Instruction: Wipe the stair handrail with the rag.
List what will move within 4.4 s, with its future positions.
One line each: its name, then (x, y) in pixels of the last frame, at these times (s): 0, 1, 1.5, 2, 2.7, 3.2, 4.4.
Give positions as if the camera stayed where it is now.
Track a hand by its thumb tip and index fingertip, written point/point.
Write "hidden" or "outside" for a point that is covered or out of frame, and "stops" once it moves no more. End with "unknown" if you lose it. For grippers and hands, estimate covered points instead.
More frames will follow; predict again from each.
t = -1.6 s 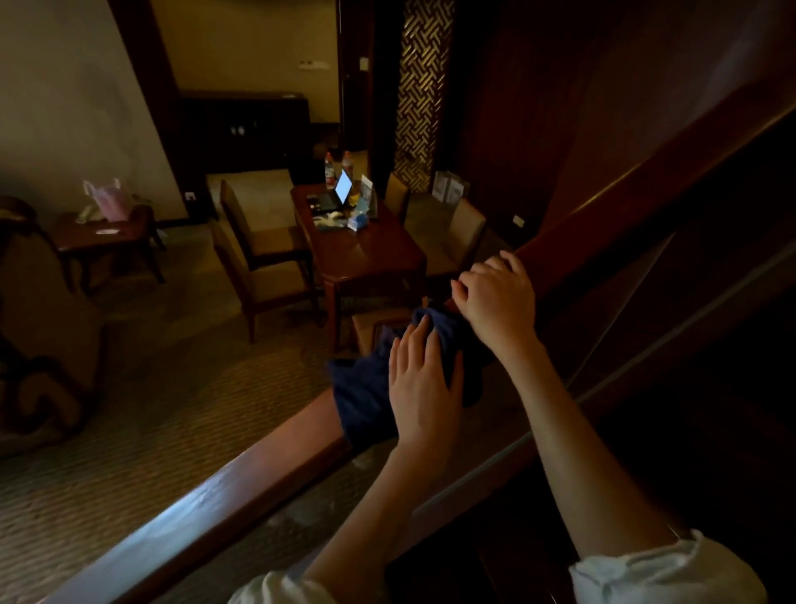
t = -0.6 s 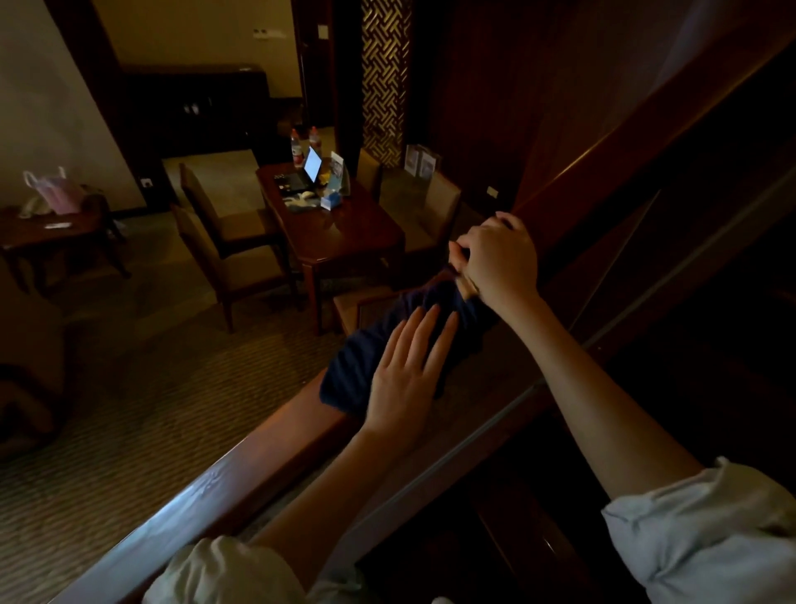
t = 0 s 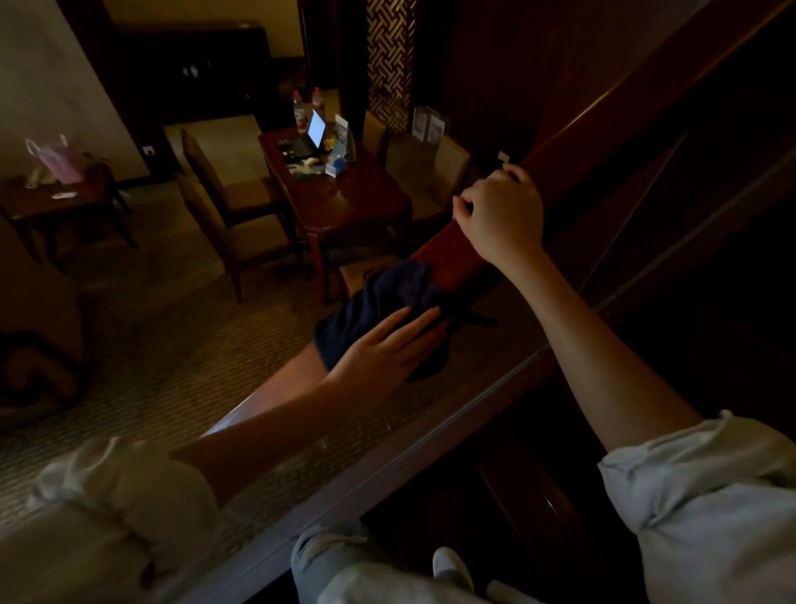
dark blue rag: (386, 318) (414, 288) (408, 291) (404, 293) (407, 298) (400, 279) (441, 247)
left hand: (395, 348)/(436, 320) (433, 322)/(480, 289) (449, 309)/(477, 262) (470, 298)/(450, 249) (442, 300)/(437, 253) (409, 281)/(432, 245) (450, 243)/(451, 226)

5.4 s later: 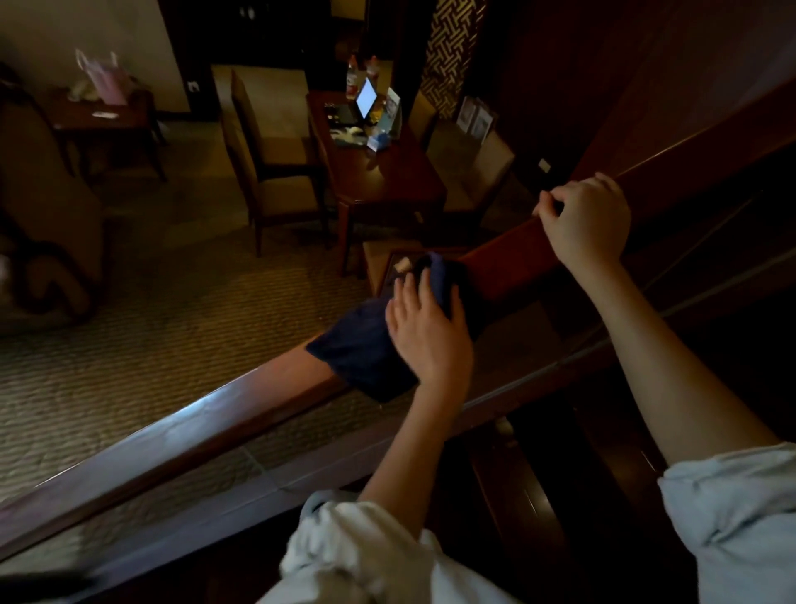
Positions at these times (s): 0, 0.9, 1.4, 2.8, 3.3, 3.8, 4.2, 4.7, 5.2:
dark blue rag: (388, 330) (459, 290) (391, 334) hidden hidden (395, 389) (431, 312) (448, 290) (386, 330)
left hand: (451, 288)/(422, 271) (474, 333)/(507, 314) (404, 387)/(400, 375) unknown

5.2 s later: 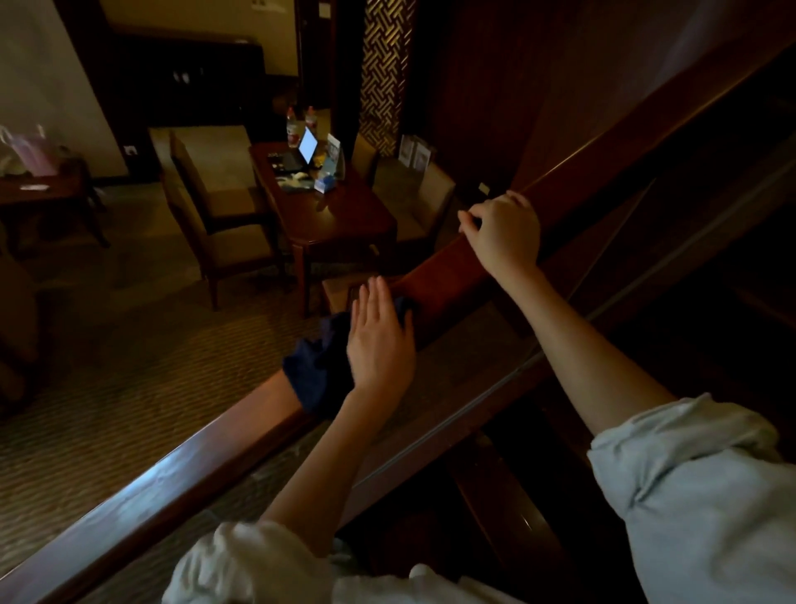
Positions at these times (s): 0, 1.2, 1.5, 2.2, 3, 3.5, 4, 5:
dark blue rag: (338, 357) (367, 347) (419, 296) (291, 399) (231, 438) (241, 362) (307, 358) (316, 349)
left hand: (404, 305)/(373, 273) (428, 338)/(374, 276) (485, 292)/(449, 223) (347, 398)/(327, 332) (214, 391)/(211, 388) (199, 338)/(204, 329) (311, 327)/(322, 311) (333, 336)/(349, 326)
right hand: (465, 206)/(469, 221) (468, 203)/(473, 214) (467, 202)/(470, 210) (356, 293)/(362, 294) (342, 312)/(351, 313) (346, 314)/(352, 315) (346, 310)/(353, 314) (351, 306)/(356, 313)

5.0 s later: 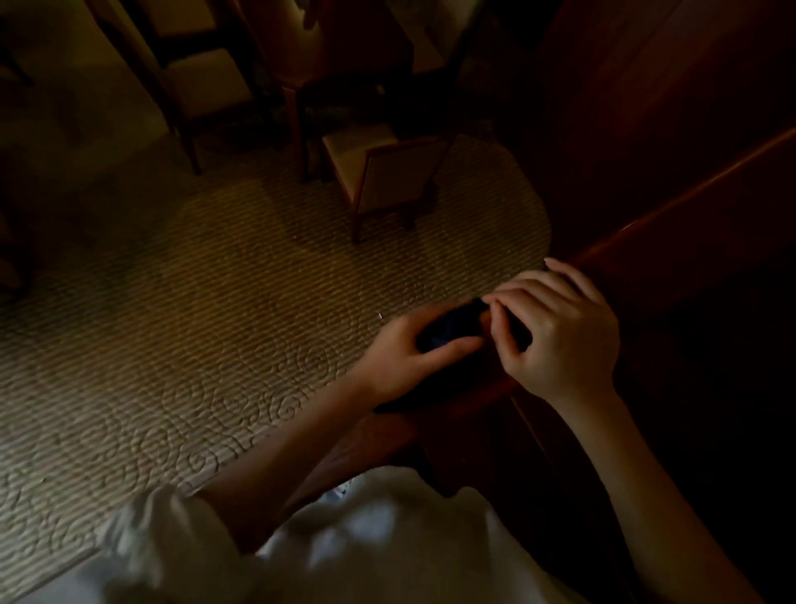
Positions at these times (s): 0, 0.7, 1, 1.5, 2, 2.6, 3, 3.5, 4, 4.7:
dark blue rag: (442, 349) (378, 392) (380, 391) (396, 387) (344, 408) (334, 435) (310, 458) (335, 448) (358, 434) (360, 432)
left hand: (476, 342)/(476, 307) (386, 361)/(381, 373) (391, 360)/(390, 366) (406, 346)/(399, 355) (344, 373)/(345, 372) (424, 446)/(369, 362) (342, 464)/(345, 440) (359, 446)/(380, 436) (412, 443)/(420, 408) (415, 445)/(425, 414)
right hand: (497, 293)/(493, 294) (483, 289)/(495, 292) (460, 301)/(484, 296) (461, 300)/(478, 295) (465, 290)/(484, 285) (469, 289)/(484, 281) (471, 292)/(487, 281) (470, 292)/(487, 274) stops

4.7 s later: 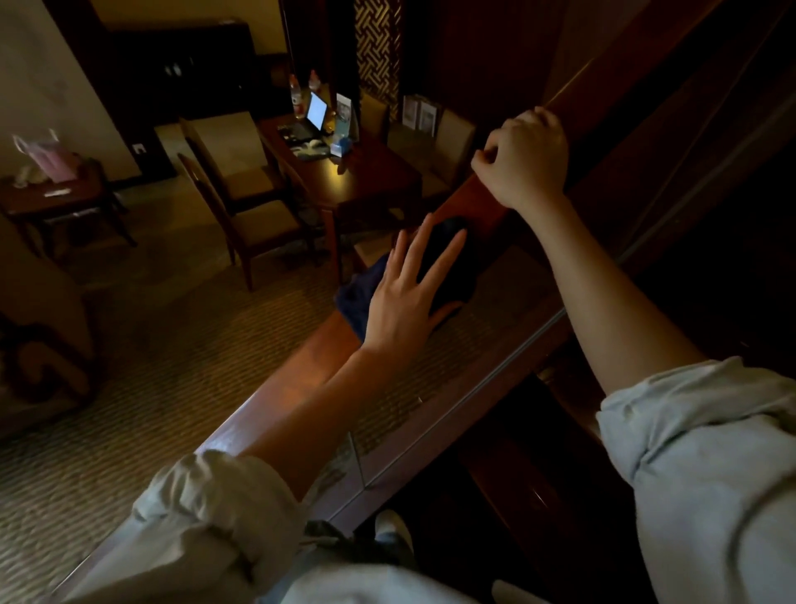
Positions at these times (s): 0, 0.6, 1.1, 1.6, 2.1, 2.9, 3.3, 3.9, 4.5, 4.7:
dark blue rag: (404, 280) (425, 266) (356, 335) (362, 350) (379, 339) (339, 372) (422, 270) (337, 346) (425, 295) (442, 278)
left hand: (457, 302)/(458, 236) (469, 290)/(486, 227) (402, 348)/(407, 297) (374, 389)/(314, 311) (286, 448)/(240, 384) (287, 451)/(242, 389) (312, 446)/(268, 397) (322, 427)/(271, 367) (366, 336)/(381, 271) (368, 336)/(383, 267)
right hand: (479, 140)/(493, 142) (477, 140)/(488, 143) (466, 233)/(470, 208) (372, 357)/(356, 330) (400, 365)/(336, 335) (340, 373)/(306, 351) (429, 274)/(398, 250) (307, 364)/(320, 358) (428, 264)/(496, 254) (448, 252)/(510, 242)

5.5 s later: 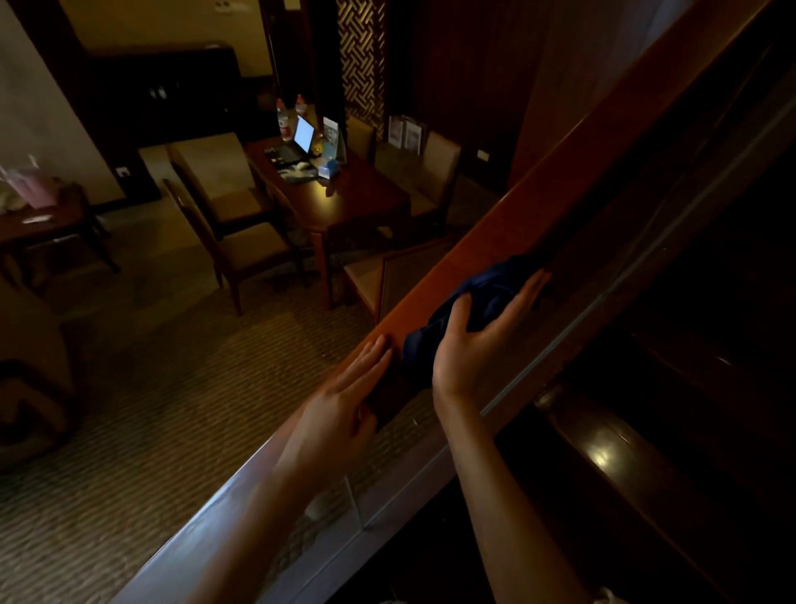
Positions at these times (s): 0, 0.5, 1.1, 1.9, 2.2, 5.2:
dark blue rag: (466, 311) (377, 416) (291, 490) (250, 490) (237, 503) (282, 493)
left hand: (367, 405)/(388, 342) (297, 528)/(274, 409) (251, 559)/(210, 445) (211, 591)/(157, 507) (207, 599)/(137, 515) (211, 510)/(222, 470)
right hand: (467, 292)/(538, 273) (373, 395)/(434, 381) (283, 467)/(351, 457) (237, 483)/(238, 457) (227, 502)/(227, 474) (286, 475)/(345, 462)

